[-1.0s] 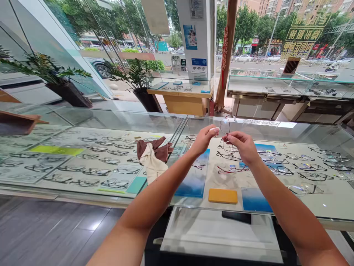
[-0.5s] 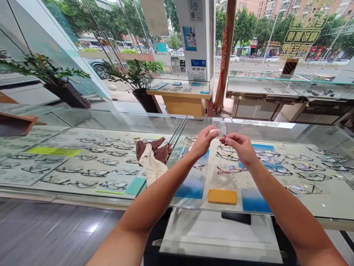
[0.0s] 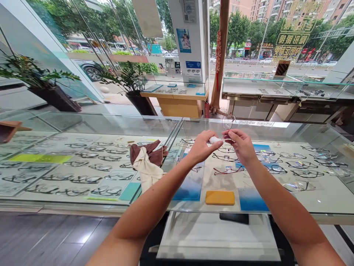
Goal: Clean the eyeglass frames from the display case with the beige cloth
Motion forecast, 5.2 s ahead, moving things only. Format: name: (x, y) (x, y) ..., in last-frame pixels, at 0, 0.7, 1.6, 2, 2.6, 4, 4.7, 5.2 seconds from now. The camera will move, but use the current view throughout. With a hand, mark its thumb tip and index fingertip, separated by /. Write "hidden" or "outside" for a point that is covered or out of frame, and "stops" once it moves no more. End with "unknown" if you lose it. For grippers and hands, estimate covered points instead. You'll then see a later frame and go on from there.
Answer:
thin-rimmed round eyeglasses: (227, 131) (230, 130) (232, 130) (233, 127) (231, 128) (243, 131) (249, 118) (240, 92)
small white spray bottle: (215, 140) (168, 117) (165, 124) (164, 127) stops
beige cloth: (147, 169) (147, 169) (147, 169) (147, 169) (138, 177) (233, 142) (241, 136) (232, 113)
left hand: (222, 140)/(216, 144) (174, 121)/(174, 119) (161, 115)/(159, 112) (153, 155)/(138, 164) (146, 171)/(137, 165) (235, 136)/(233, 136) (247, 128)/(238, 127) (241, 108)/(238, 115)
right hand: (228, 131)/(227, 133) (231, 130)/(230, 130) (232, 129)/(232, 129) (233, 128)/(235, 128) (231, 128)/(232, 128) (246, 124)/(243, 125) (250, 119)/(248, 122) (239, 94)/(237, 99)

